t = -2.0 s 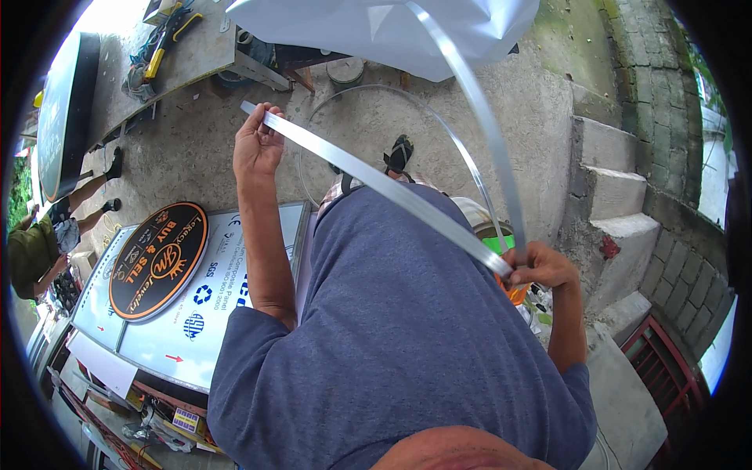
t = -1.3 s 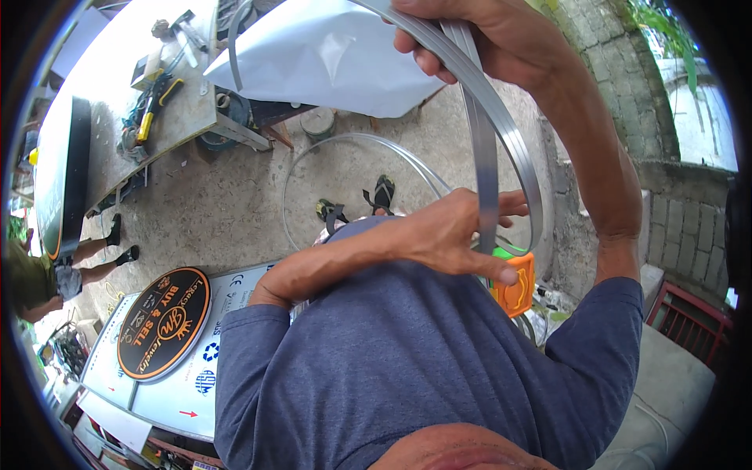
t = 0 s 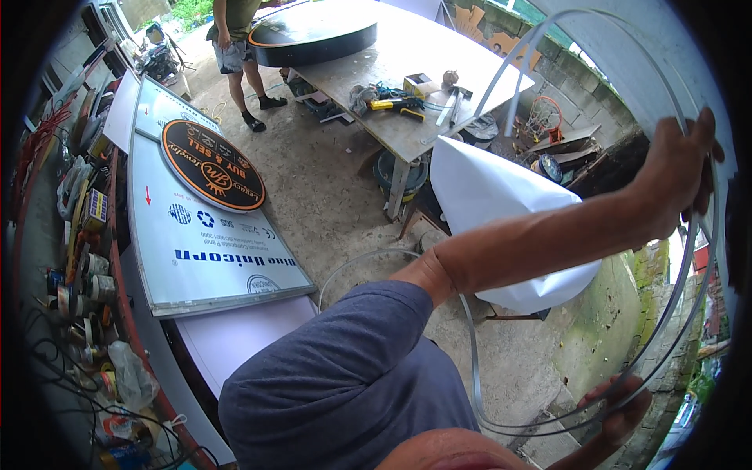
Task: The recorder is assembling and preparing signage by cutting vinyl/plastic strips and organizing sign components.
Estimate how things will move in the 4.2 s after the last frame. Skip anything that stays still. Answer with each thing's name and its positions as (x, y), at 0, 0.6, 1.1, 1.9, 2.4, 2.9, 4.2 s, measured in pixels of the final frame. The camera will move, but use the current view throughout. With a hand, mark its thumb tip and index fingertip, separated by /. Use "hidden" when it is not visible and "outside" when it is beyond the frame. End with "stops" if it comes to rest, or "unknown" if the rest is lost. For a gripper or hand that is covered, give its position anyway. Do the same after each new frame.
long curved aluminum strip: (679, 288) (686, 265) (586, 233) (328, 265) (360, 233) (393, 170) (312, 162)
long curved aluminum strip: (696, 308) (701, 305) (659, 302) (616, 237) (619, 270) (620, 300) (621, 165)
left hand: (695, 100)/(708, 161) (667, 36)/(687, 77) outside (213, 14)/(225, 21) (218, 94)/(232, 101) (249, 62)/(264, 65) (196, 86)/(208, 87)
right hand: (616, 422)/(622, 372) (669, 352)/(664, 350) (682, 166)/(673, 153) (551, 32)/(541, 33) unknown

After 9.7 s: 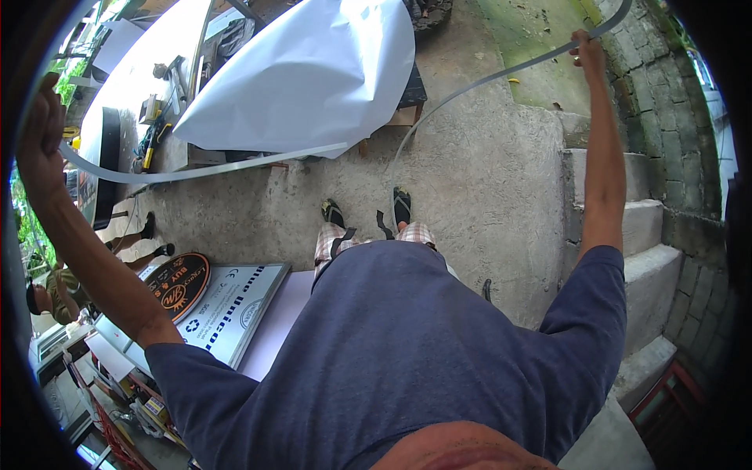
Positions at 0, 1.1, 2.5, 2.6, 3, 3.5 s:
long curved aluminum strip: (529, 63) (608, 95) (471, 3) outside outside outside
left hand: (49, 105)/(62, 85) (305, 68)/(307, 60) (329, 148)/(327, 140) (328, 155)/(326, 149) (306, 151)/(300, 145) (265, 125)/(249, 120)
right hand: (576, 29)/(570, 34) (661, 52)/(659, 54) (620, 37)/(613, 28) (597, 20)/(594, 22) (604, 15)/(602, 21) (634, 48)/(624, 30)

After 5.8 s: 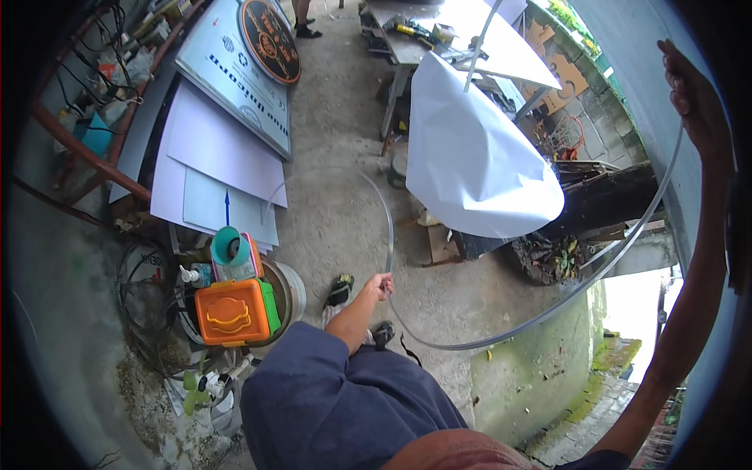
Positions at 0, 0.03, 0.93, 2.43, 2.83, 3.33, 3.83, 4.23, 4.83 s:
long curved aluminum strip: (541, 317) (539, 316) (584, 423) (614, 257) (550, 268) (446, 265) (399, 218) (402, 206) (391, 161)
left hand: (391, 271)/(391, 278) (388, 270)/(388, 278) (444, 306)/(445, 313) (404, 168)/(401, 181) (385, 193)/(384, 199) (352, 244)/(349, 241) (274, 242)/(266, 247) (280, 219)/(278, 218) (335, 154)/(333, 144)

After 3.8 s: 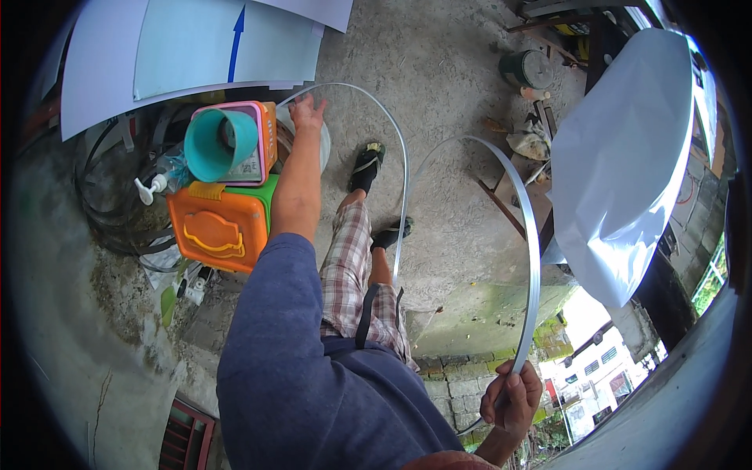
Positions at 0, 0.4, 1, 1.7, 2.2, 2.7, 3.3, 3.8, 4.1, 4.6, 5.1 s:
long curved aluminum strip: (535, 276) (546, 244) (618, 265) (657, 398) (660, 401) (657, 413) (661, 396) (683, 379) (679, 385) (674, 371) hidden
left hand: (304, 94)/(291, 95) (324, 69)/(321, 64) (509, 63)/(521, 44) unknown
right hand: (519, 377)/(502, 371) (537, 345)/(519, 339) (579, 410)/(567, 383) (599, 454)/(597, 435) (622, 431)/(618, 419) (646, 439)/(618, 429) (647, 428)/(633, 397) (641, 412)/(656, 383) (653, 409)/(681, 378) (658, 397)/(676, 364) unknown

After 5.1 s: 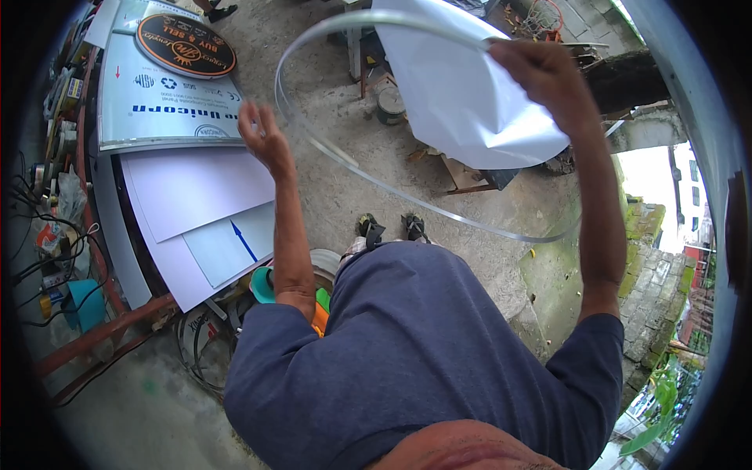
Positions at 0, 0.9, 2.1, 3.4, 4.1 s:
long curved aluminum strip: (394, 19) (500, 192) (385, 116) (431, 112) (434, 86)
left hand: (279, 110)/(257, 105) (350, 59)/(349, 53) outside (403, 3)/(399, 7) (399, 14)/(394, 19)
right hand: (495, 55)/(487, 45) (652, 132)/(642, 123) (545, 168)/(542, 168) (516, 197)/(508, 201) (502, 208)/(495, 212)

